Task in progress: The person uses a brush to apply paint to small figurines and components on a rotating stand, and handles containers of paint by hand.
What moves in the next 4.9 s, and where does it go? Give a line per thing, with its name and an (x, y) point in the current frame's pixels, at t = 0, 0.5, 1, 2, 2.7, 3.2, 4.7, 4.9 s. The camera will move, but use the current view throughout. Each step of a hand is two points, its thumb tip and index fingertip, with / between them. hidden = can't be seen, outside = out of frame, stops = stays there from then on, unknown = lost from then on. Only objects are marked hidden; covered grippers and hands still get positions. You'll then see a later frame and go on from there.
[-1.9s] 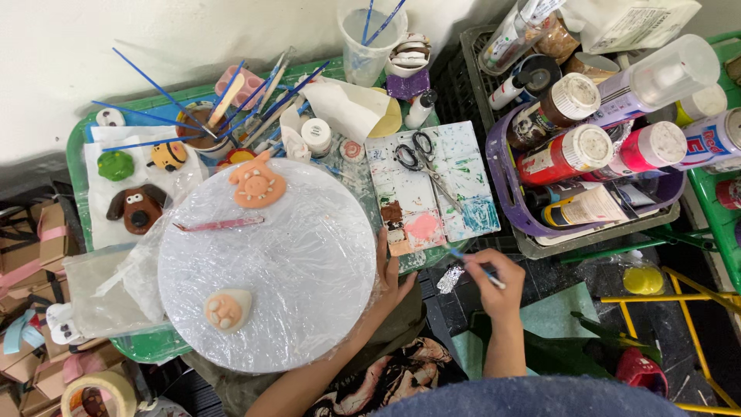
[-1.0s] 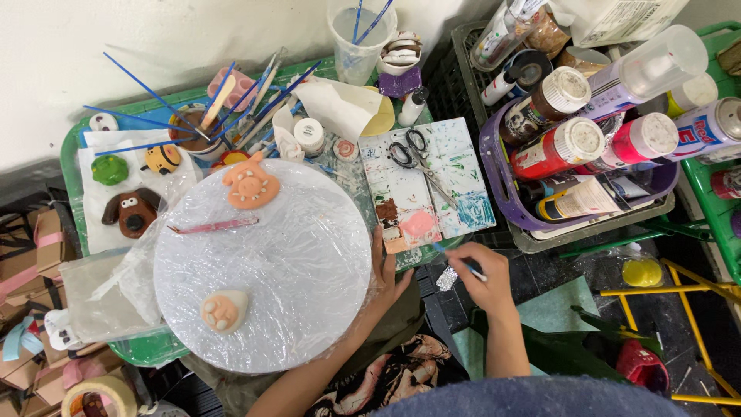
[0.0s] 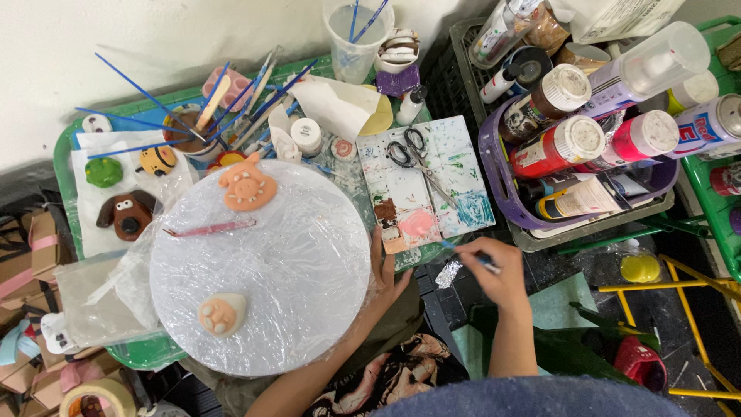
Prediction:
light blue paintbrush with white end: (470, 256) (477, 250) (456, 261) hidden hidden hidden hidden hidden
thin dark blue paintbrush: (223, 129) (223, 129) (223, 129) (223, 129) (223, 129) (223, 129) (207, 105) (237, 91)
left hand: (412, 266)/(394, 250) (413, 266)/(395, 248) (422, 277)/(404, 245) (236, 321)/(231, 316) (134, 301)/(128, 300) (133, 303)/(128, 304) (86, 332)/(56, 324) (83, 336)/(54, 327)
right hand: (461, 252)/(458, 247) (477, 250)/(467, 242) (450, 268)/(455, 247) (303, 205)/(309, 167) (253, 57)/(250, 60) (223, 78)/(227, 74) (207, 92)/(201, 104) (236, 74)/(230, 90)

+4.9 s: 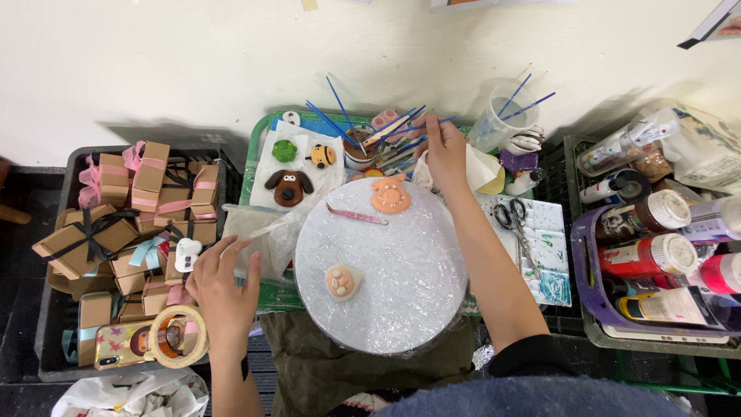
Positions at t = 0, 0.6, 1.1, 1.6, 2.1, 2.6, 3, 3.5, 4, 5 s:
light blue paintbrush with white end: hidden hidden hidden hidden (550, 313) (550, 313) (550, 313) (550, 313) (550, 313) (537, 323)
thin dark blue paintbrush: (419, 127) (453, 128) (546, 201) (550, 278) (496, 300) (465, 301) (465, 309) (489, 303) (561, 333) (569, 327)
crumpled white tissue: (423, 174) (423, 174) (425, 205) (428, 248) (408, 261) (416, 267) (417, 265) (421, 259) (436, 262) (430, 268)
left hand: (258, 257)/(244, 243) (297, 241)/(292, 222) (420, 162)/(421, 155) (422, 234)/(414, 218) (418, 301)/(420, 275) (418, 299)/(416, 284) (419, 296)/(415, 283) (415, 286)/(415, 272) (435, 304)/(441, 282) (518, 336)/(519, 346)
right hand: (432, 117)/(417, 126) (441, 128)/(436, 125) (567, 208)/(557, 211) (575, 280)/(555, 283) (522, 303)/(508, 303) (479, 303)/(471, 303) (477, 317)/(471, 315) (497, 303)/(494, 302) (552, 316)/(554, 318) (565, 319)/(561, 319)

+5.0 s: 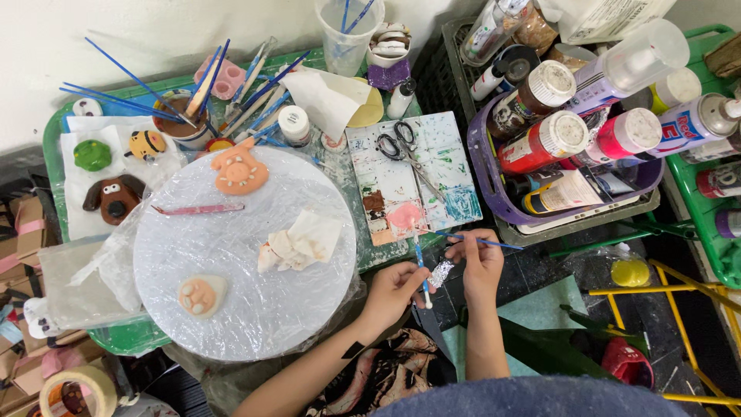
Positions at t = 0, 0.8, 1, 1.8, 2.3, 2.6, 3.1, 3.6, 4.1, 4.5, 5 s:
light blue paintbrush with white end: (420, 265) (406, 261) (404, 260) (403, 266) (394, 264) (393, 263) (393, 264) (389, 259) (390, 256) (391, 255) (384, 249)
thin dark blue paintbrush: (476, 240) (468, 234) (464, 233) (457, 233) (460, 234) (455, 236) (468, 245) (454, 240) (448, 235) (455, 230) (451, 228)
left hand: (425, 272)/(430, 280) (414, 279)/(411, 283) (411, 277)/(409, 284) (408, 279)/(411, 288) (399, 273)/(406, 283) (397, 273)/(405, 283) (394, 270)/(403, 283) (386, 268)/(397, 284) (385, 268)/(396, 285) (386, 270)/(395, 287) (380, 266)/(390, 281)
right hand: (469, 236)/(466, 236) (464, 229)/(461, 230) (464, 229)/(461, 230) (455, 228)/(453, 229) (454, 228)/(453, 232) (451, 230)/(450, 236) (465, 239)/(461, 239) (454, 236)/(449, 236) (452, 233)/(447, 233) (459, 229)/(454, 229) (446, 226)/(445, 225)

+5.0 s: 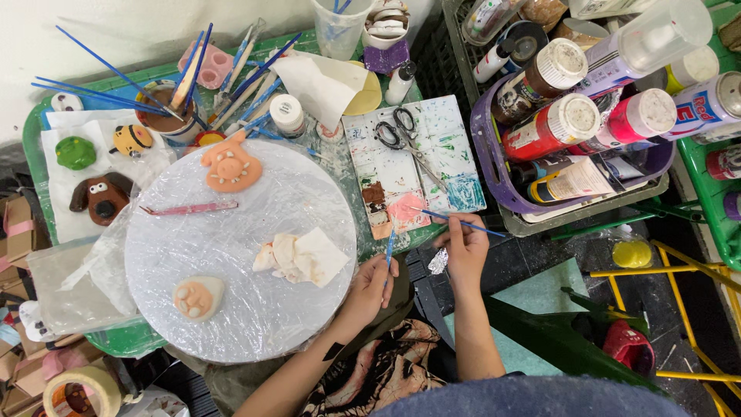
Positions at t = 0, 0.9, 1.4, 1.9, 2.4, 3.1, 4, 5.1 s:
thin dark blue paintbrush: (459, 221) (472, 224) (466, 224) (474, 222) (472, 229) (459, 225) (471, 234) (470, 229)
right hand: (453, 219)/(452, 218) (473, 218)/(468, 222) (463, 220)/(461, 221) (472, 217)/(469, 215) (467, 227)/(463, 223) (461, 222)/(455, 221) (469, 230)/(465, 228) (472, 226)/(466, 223)

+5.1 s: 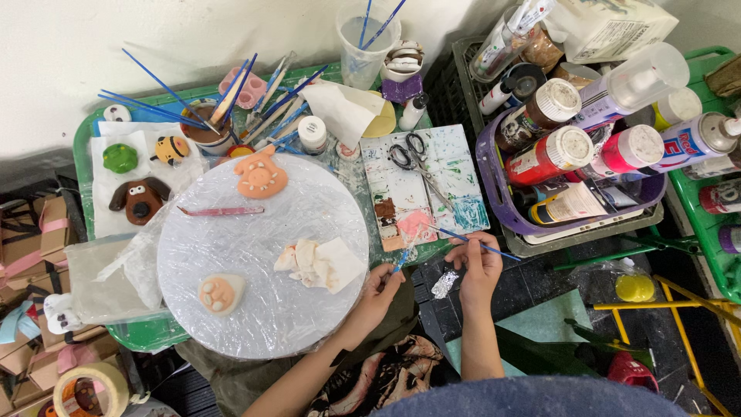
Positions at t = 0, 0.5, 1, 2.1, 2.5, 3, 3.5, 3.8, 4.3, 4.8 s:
light blue paintbrush with white end: (401, 259) (395, 257) (391, 263) (388, 260) (388, 261) (385, 257) (385, 256) (384, 257) (385, 257) (298, 300)
thin dark blue paintbrush: (474, 243) (469, 244) (482, 264) (476, 246) (480, 245) (477, 236) (473, 236) (472, 234) (477, 243) (468, 227)
left hand: (400, 275)/(401, 284) (390, 273)/(396, 284) (387, 278)/(393, 288) (382, 277)/(394, 279) (383, 277)/(394, 279) (375, 274)/(393, 275) (375, 272)/(391, 274) (374, 271)/(391, 273) (379, 271)/(392, 275) (327, 319)/(306, 295)
right hand: (475, 240)/(470, 237) (463, 242)/(464, 239) (472, 256)/(468, 251) (476, 241)/(469, 239) (478, 242)/(471, 238) (487, 236)/(477, 236) (478, 233)/(471, 233) (476, 231)/(469, 230) (476, 238)/(468, 237) (482, 225)/(468, 226)

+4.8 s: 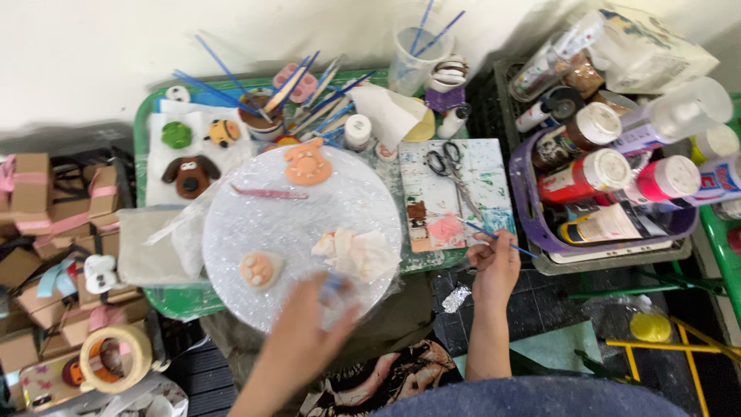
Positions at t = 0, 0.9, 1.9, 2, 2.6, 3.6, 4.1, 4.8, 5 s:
light blue paintbrush with white end: (333, 286) (219, 280) (232, 280) (232, 280) (243, 262) (345, 261) stops
thin dark blue paintbrush: (496, 237) (383, 260) (374, 263) (375, 263) (477, 247) (493, 262) (502, 264) (497, 248) (494, 247)
crumpled white tissue: (353, 251) (353, 251) (353, 251) (353, 251) (353, 251) (331, 246) stops
white and peach paw figurine: (262, 270) (273, 264) (284, 267) (284, 267) stops
left hand: (359, 307)/(341, 282) (281, 283)/(235, 268) (296, 285)/(247, 267) (295, 285)/(245, 269) (290, 280)/(242, 255) (360, 271)/(347, 271) stops
right hand: (510, 236)/(496, 236) (399, 258)/(391, 256) (382, 263)/(376, 257) (382, 262)/(376, 258) (480, 243)/(470, 240) (486, 257)/(480, 250) (486, 253)/(477, 247) (490, 243)/(481, 239) (487, 242)/(478, 239)

